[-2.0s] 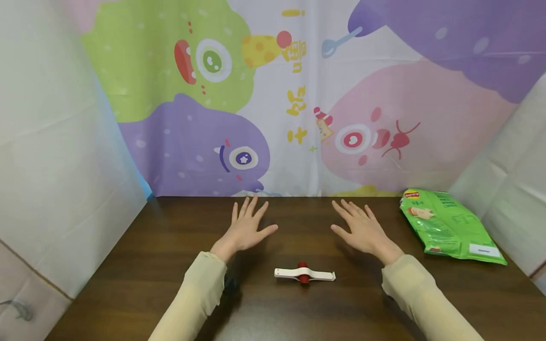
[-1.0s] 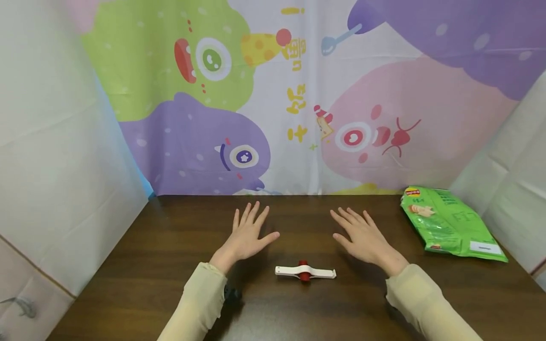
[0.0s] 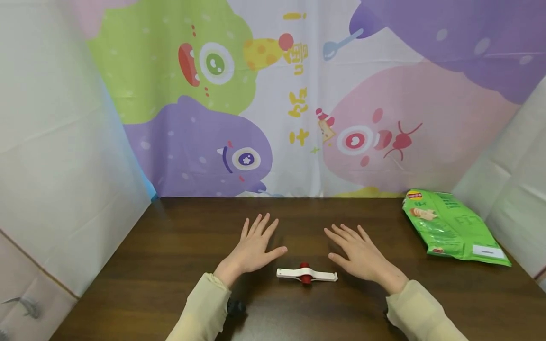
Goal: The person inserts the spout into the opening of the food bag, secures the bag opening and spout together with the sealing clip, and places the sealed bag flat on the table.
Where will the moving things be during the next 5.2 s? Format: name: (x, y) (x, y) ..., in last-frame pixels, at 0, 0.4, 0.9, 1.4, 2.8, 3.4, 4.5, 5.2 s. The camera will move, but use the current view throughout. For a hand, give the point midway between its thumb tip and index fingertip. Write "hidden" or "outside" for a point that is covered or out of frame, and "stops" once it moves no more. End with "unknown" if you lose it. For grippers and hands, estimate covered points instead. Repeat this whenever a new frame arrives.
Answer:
white sealing clip: (306, 273) (306, 273) (306, 273) (306, 273) (306, 272) (306, 265) (305, 250) (305, 245)
red plastic spout: (305, 274) (305, 274) (305, 274) (305, 274) (305, 273) (305, 268) (304, 250) (303, 243)

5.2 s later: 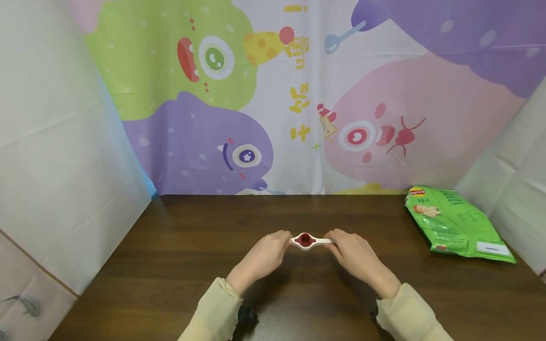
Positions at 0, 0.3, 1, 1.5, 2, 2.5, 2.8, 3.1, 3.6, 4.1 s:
left hand: (287, 241) (287, 240) (288, 240) (292, 240) (290, 239) (294, 241) (297, 238) stops

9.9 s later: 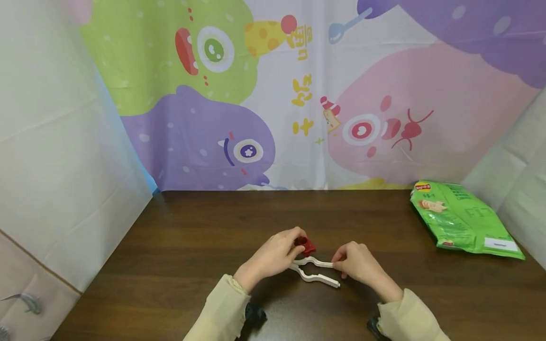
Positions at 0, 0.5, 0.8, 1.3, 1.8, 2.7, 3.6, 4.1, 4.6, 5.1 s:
red plastic spout: (305, 246) (306, 247) (307, 246) (307, 244) (305, 242) (311, 237) stops
right hand: (327, 260) (330, 254) (336, 244) (357, 226) (397, 216) (441, 207) (470, 216) unknown

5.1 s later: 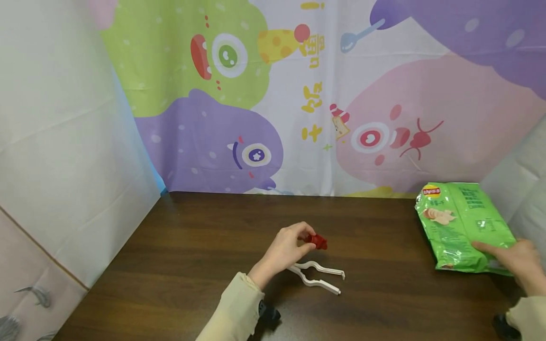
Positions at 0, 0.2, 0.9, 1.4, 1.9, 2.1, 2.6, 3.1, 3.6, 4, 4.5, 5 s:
red plastic spout: (317, 242) (318, 242) (321, 240) (325, 240) (328, 237) (329, 235) (331, 226) (333, 216) (336, 207) (338, 205) (343, 204) (343, 206)
green chip bag: (465, 228) (460, 228) (445, 225) (429, 225) (417, 229) (411, 232) (401, 235) (395, 239) (391, 243) (389, 244) (386, 245) (385, 246)
left hand: (311, 238) (312, 237) (315, 236) (317, 234) (319, 232) (320, 230) (322, 219) (323, 209) (325, 201) (329, 200) (334, 199) (337, 204)
right hand: (476, 241) (468, 241) (453, 241) (443, 235) (430, 235) (426, 236) (419, 236) (414, 239) (411, 243) (408, 243) stops

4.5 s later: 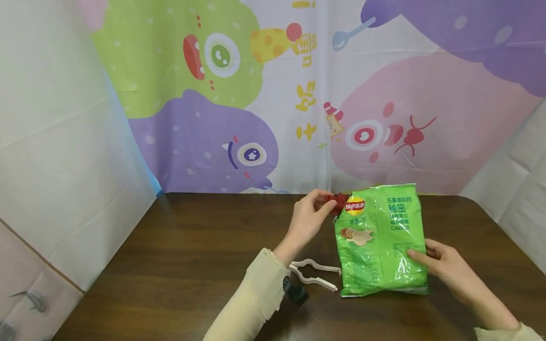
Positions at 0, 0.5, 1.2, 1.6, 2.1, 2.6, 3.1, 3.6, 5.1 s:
left hand: (329, 198) (332, 202) (333, 210) stops
right hand: (399, 241) (400, 238) (401, 239) (402, 238) (405, 219) (398, 205) (367, 201) (349, 203) (346, 204)

